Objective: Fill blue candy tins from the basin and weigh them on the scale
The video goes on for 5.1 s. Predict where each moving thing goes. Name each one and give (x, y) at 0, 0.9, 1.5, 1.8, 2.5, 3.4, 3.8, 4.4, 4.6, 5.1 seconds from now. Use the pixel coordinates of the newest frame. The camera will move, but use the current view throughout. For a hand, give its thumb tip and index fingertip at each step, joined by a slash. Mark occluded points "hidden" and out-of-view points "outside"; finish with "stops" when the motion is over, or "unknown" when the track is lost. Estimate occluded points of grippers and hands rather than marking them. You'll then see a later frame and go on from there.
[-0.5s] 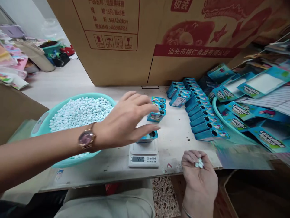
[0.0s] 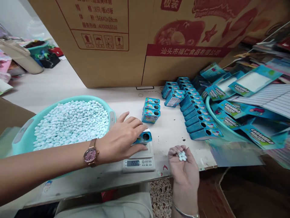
blue candy tin: (143, 137) (173, 143) (137, 137) stops
left hand: (147, 147)/(148, 131) (167, 144)/(170, 142) (137, 140)/(136, 132) (134, 147)/(136, 126) (106, 166)/(104, 144) (111, 178)/(111, 157) (108, 176)/(109, 156) (112, 175)/(113, 157) (113, 176)/(114, 157) (101, 177)/(99, 153)
right hand: (186, 148)/(186, 149) (180, 132)/(178, 132) (230, 164)/(221, 167) (202, 162)/(201, 163) (188, 152)/(186, 153) (158, 112)/(151, 118) (166, 111)/(162, 119) (165, 112)/(160, 121) (163, 113)/(158, 121) (205, 131)/(200, 138)

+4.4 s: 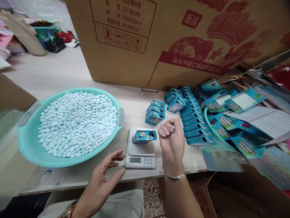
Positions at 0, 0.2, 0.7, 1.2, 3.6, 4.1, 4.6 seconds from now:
blue candy tin: (145, 136) (145, 136) (145, 136) (153, 134) hidden hidden (150, 121)
left hand: (122, 168)/(122, 151) (123, 169)/(123, 152) (115, 167)/(115, 145) (153, 137)/(157, 132) unknown
right hand: (178, 116)/(172, 123) (177, 116)/(170, 123) (209, 136)/(204, 141) (192, 148)/(187, 153) unknown

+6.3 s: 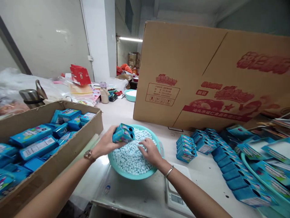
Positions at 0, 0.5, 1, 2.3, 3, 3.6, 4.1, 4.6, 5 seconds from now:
blue candy tin: (126, 131) (120, 125) (132, 141) (131, 136) (130, 135) (132, 136) (132, 137) (129, 140) (127, 142)
blue candy tin: (121, 136) (119, 132) (128, 143) (128, 140) (129, 139) (130, 141) (130, 141) (128, 144) (127, 147)
left hand: (126, 143)/(123, 129) (123, 131)/(116, 124) (129, 149)/(126, 138) (130, 146)/(126, 132) (129, 145)/(128, 131) stops
right hand: (138, 148)/(137, 146) (119, 159)/(119, 156) (135, 144)/(131, 143) (137, 125)/(136, 125) (134, 124)/(133, 126) (134, 125)/(133, 125) (134, 126)/(132, 127) (133, 125)/(128, 128) (143, 137)/(143, 133)

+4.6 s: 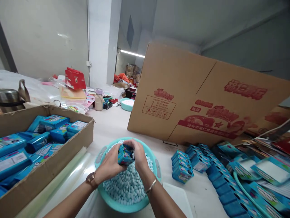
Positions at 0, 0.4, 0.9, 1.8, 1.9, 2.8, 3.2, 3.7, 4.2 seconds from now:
blue candy tin: (124, 155) (122, 158) (133, 153) (130, 154) (129, 150) (127, 148) (133, 150) (194, 184) (199, 193)
blue candy tin: (123, 161) (121, 165) (129, 158) (127, 159) (126, 154) (125, 156) (130, 159) (187, 199) (186, 203)
right hand: (131, 139)/(124, 142) (139, 153)/(140, 147) (133, 144)/(131, 145) (134, 141)/(132, 143) (134, 141)/(132, 143) (136, 140)/(129, 141) (141, 139)/(132, 140) (206, 168)/(202, 167) (241, 213)/(237, 213)

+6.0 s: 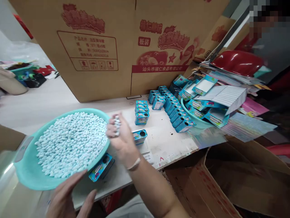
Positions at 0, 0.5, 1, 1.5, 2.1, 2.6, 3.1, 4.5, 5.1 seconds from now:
right hand: (118, 113)/(115, 118) (154, 111)/(149, 116) (149, 114)/(146, 120) (167, 115)/(167, 120) (167, 131)/(168, 134) (165, 126)/(166, 131) (167, 128)/(167, 133) (169, 136)/(170, 141) (176, 144)/(176, 149)

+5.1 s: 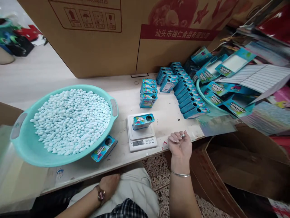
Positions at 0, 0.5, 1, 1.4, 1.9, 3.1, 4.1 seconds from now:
right hand: (184, 131)/(183, 136) (178, 133)/(178, 139) (178, 134)/(179, 139) (178, 132)/(179, 136) (177, 132)/(178, 136) (176, 126)/(177, 128) (173, 125)/(176, 126)

